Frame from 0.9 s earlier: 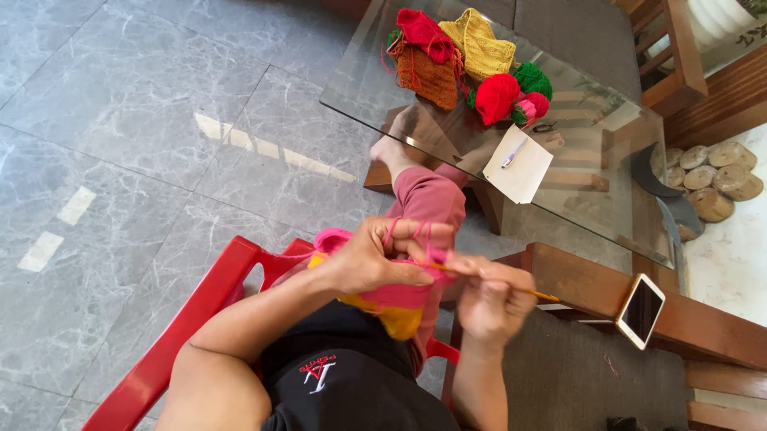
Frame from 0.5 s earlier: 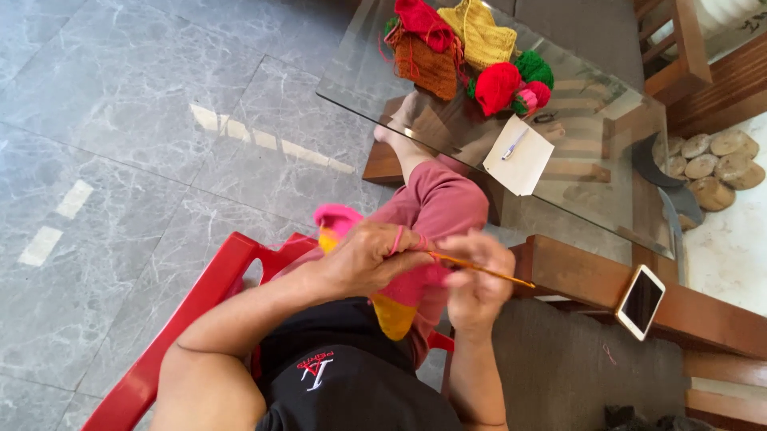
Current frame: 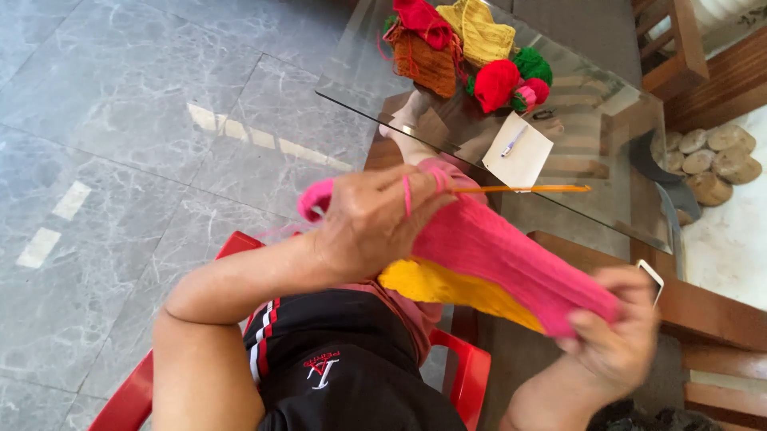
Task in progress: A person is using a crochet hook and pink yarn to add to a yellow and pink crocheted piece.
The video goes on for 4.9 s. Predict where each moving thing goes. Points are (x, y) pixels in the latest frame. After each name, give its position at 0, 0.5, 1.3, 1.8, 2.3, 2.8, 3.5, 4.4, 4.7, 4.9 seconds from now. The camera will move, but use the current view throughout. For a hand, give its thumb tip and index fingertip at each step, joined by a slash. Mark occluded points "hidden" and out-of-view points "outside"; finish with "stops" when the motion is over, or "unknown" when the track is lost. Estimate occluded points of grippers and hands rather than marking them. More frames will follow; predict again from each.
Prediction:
orange crochet hook: (518, 189) (478, 203) (477, 197) (508, 230) (521, 233) (543, 263) (539, 267) (500, 297) (510, 294) (522, 306)
yellow and pink crocheted piece: (479, 263) (432, 257) (430, 256) (439, 274) (436, 274) (457, 285) (448, 292) (434, 291) stops
left hand: (451, 195)/(453, 185) (454, 206)/(451, 204) (448, 201)/(445, 203) (471, 225)/(466, 225) (475, 243)/(477, 212) (423, 223)/(422, 244) (482, 269)/(486, 176) (469, 248)/(470, 178) (473, 269)/(475, 184) (467, 254)/(474, 191)
right hand: (576, 313)/(601, 283) (484, 239)/(501, 221) (495, 227)/(494, 225) (497, 241)/(514, 214) (492, 222)/(488, 221) (522, 260)/(512, 255) (524, 260)/(519, 252) (476, 261)/(476, 256) (482, 277)/(484, 271) (504, 290)/(501, 277)

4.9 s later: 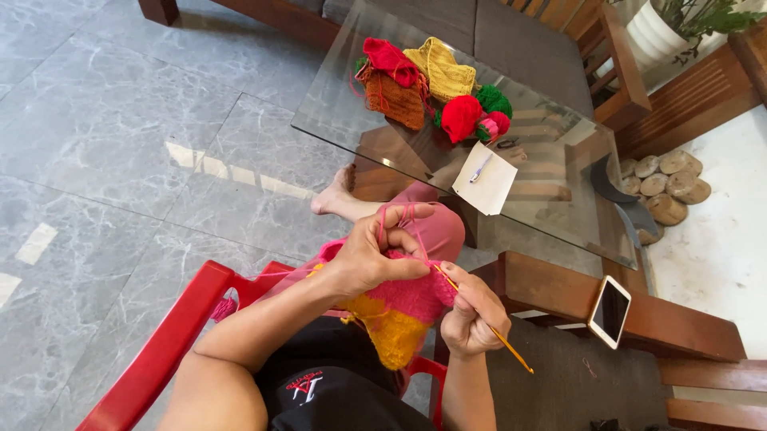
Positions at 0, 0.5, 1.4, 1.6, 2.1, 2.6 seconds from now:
orange crochet hook: (482, 315) (496, 288) (452, 282) (471, 296) (486, 308) (489, 303)
left hand: (428, 268)/(433, 208) (433, 269)/(443, 222) (443, 267)/(439, 208) (437, 274)/(440, 214) (428, 266)/(437, 227) (423, 267)/(421, 249)
right hand: (464, 300)/(461, 289) (480, 275)/(472, 278) (442, 273)/(442, 265) (448, 283)/(445, 274) (482, 305)/(469, 291) (486, 300)/(483, 285)

